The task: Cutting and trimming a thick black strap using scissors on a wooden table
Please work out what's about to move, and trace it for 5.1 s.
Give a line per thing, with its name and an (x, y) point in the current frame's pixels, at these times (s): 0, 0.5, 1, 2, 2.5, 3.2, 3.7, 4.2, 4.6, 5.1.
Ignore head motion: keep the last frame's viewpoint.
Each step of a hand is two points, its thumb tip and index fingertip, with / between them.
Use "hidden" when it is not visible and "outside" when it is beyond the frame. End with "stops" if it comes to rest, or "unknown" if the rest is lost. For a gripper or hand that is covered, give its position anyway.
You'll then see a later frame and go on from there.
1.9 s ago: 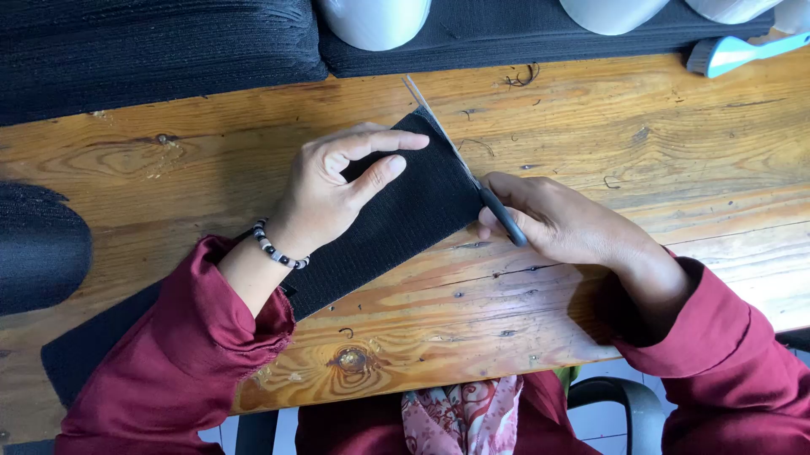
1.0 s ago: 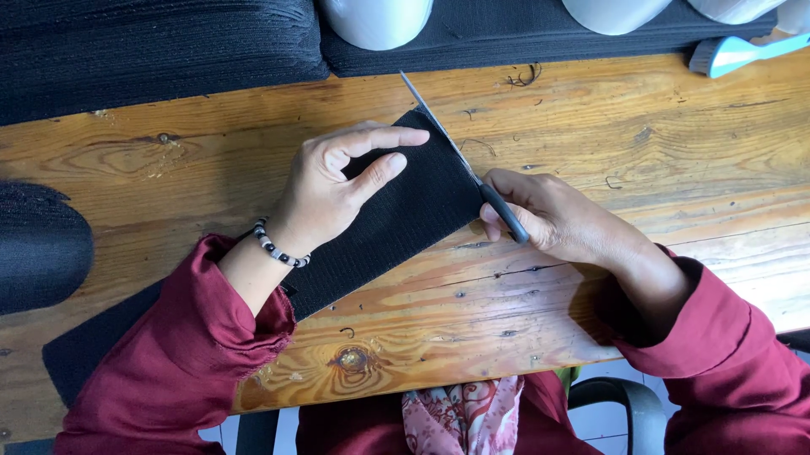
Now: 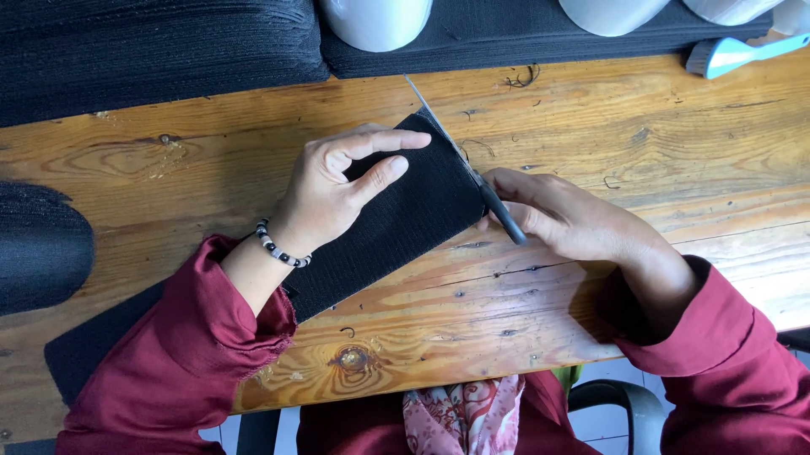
right hand: (486, 200)/(489, 216) (485, 223)/(490, 217) (485, 228)/(494, 214) (485, 221)/(492, 210) (483, 216)/(491, 216) (478, 214)/(489, 217) (478, 211)/(490, 221) (479, 209)/(485, 218) (486, 217)/(490, 220) (486, 220)/(487, 220)

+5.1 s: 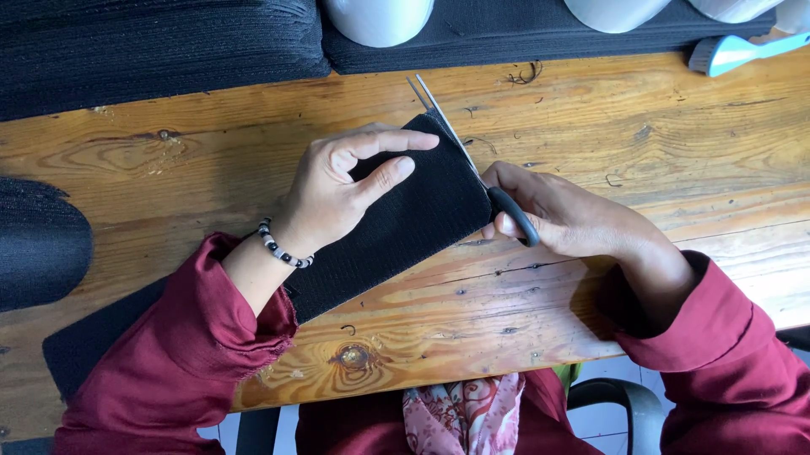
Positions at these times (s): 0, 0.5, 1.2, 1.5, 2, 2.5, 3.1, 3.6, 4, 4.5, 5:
left hand: (411, 160)/(432, 143) (414, 161)/(435, 144) (414, 160)/(435, 143) (413, 160)/(433, 143) (410, 158)/(431, 141) (414, 164)/(435, 146) (414, 164)/(434, 147) (418, 167)/(439, 152) (420, 168)/(441, 153) stops

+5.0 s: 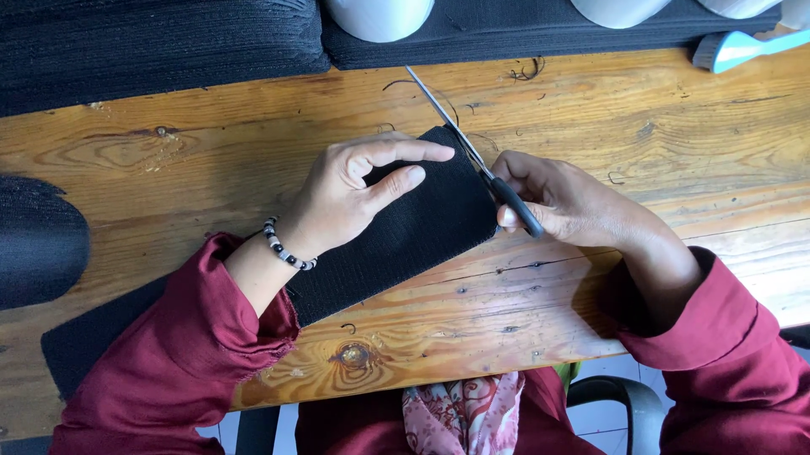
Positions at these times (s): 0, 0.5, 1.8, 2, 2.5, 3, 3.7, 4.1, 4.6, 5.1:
black-handled scissors: (482, 166) (479, 165) (520, 118) (522, 116) (527, 142) (514, 151) (506, 147) (503, 145) (497, 132) (494, 131)
left hand: (423, 170)/(446, 155) (420, 166)/(444, 151) (419, 158)/(441, 142) (421, 159)/(443, 142) (420, 165)/(422, 103) (410, 160)/(407, 143) (413, 143)/(405, 144) (410, 143)/(401, 148) (410, 136)/(408, 119) (418, 162)/(436, 148)
right hand: (492, 218)/(499, 204) (489, 211)/(496, 211) (503, 181)/(498, 162) (484, 194)/(492, 155) (476, 196)/(493, 164) (473, 192)/(491, 160) (469, 186)/(489, 159) stops

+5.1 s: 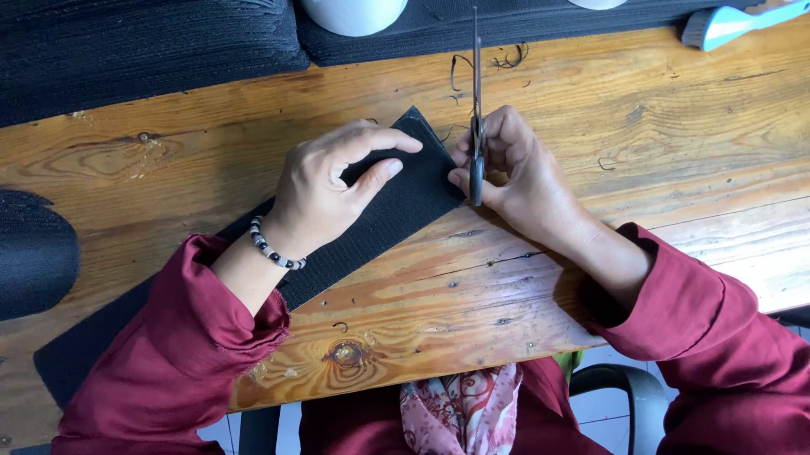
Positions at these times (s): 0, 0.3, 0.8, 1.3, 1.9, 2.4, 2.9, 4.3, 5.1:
black-handled scissors: (477, 121) (477, 121) (475, 129) (471, 129) (471, 131) (465, 130) (452, 133) (454, 135) (449, 139)
left hand: (398, 156)/(415, 142) (397, 157)/(413, 152) (394, 145)/(414, 137) (393, 141)/(395, 111) (391, 143)/(397, 114) (392, 130)/(395, 108) (386, 125)/(386, 117) (385, 133)/(391, 114) (385, 138)/(394, 112)

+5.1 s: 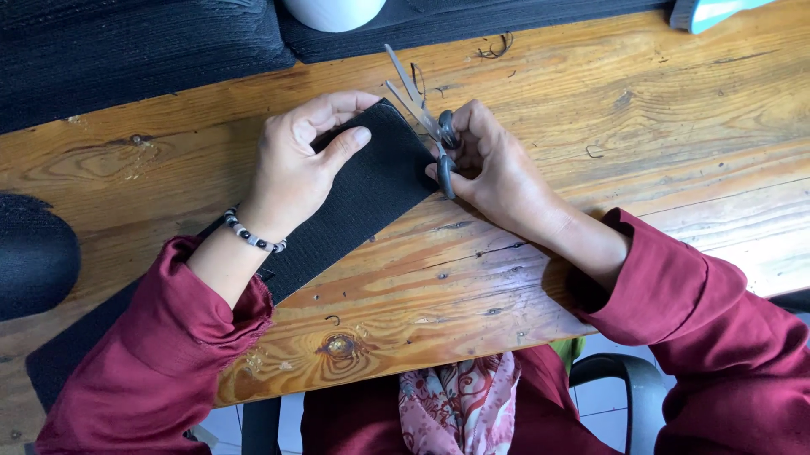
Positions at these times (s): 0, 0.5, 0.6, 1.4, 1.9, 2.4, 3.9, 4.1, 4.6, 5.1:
black-handled scissors: (434, 131) (431, 135) (434, 130) (436, 130) (450, 111) (449, 153) (445, 153) (444, 152) (436, 148) (432, 146)
left hand: (369, 133)/(377, 106) (369, 133)/(377, 98) (368, 132)/(370, 101) (372, 125)/(384, 127) (364, 122)/(387, 127) (359, 121)/(382, 129) (365, 128)/(387, 133) stops
right hand: (430, 174)/(454, 144) (430, 174)/(451, 145) (430, 172)/(450, 143) (432, 171)/(453, 141) (439, 174)/(458, 142) (462, 205)/(478, 171) (453, 194)/(468, 185) (452, 197)/(467, 184) (444, 194)/(470, 179) (439, 200)/(480, 174)

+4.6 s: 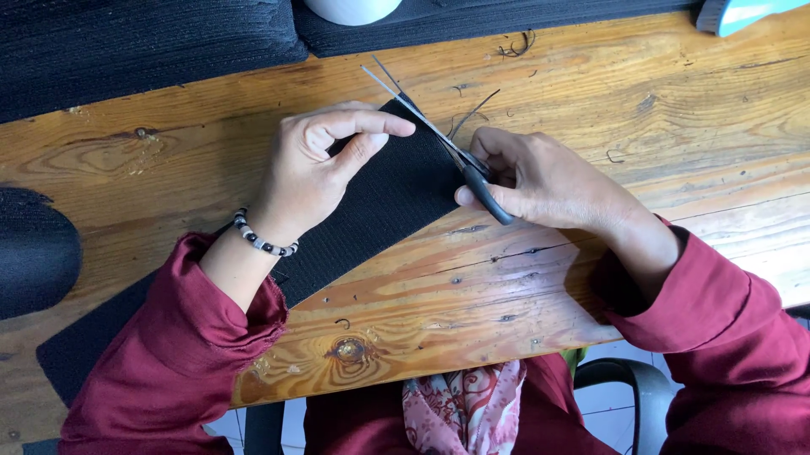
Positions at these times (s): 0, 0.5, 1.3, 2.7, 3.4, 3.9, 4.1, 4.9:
black-handled scissors: (453, 148) (449, 145) (447, 144) (443, 141) (444, 132) (510, 106) (496, 115) (472, 144)
left hand: (386, 128)/(409, 132) (385, 130)/(406, 134) (384, 129)/(404, 134) (389, 133)/(408, 139) (394, 137)/(412, 142) (380, 121)/(401, 124) (382, 124)/(404, 129) (390, 134)/(391, 110)
right hand: (460, 196)/(487, 181) (455, 201)/(498, 175) (452, 199)/(491, 176) (443, 195)/(489, 175) (448, 181)/(488, 169) (473, 180)/(492, 138) (462, 182)/(488, 149) (458, 182)/(489, 155)

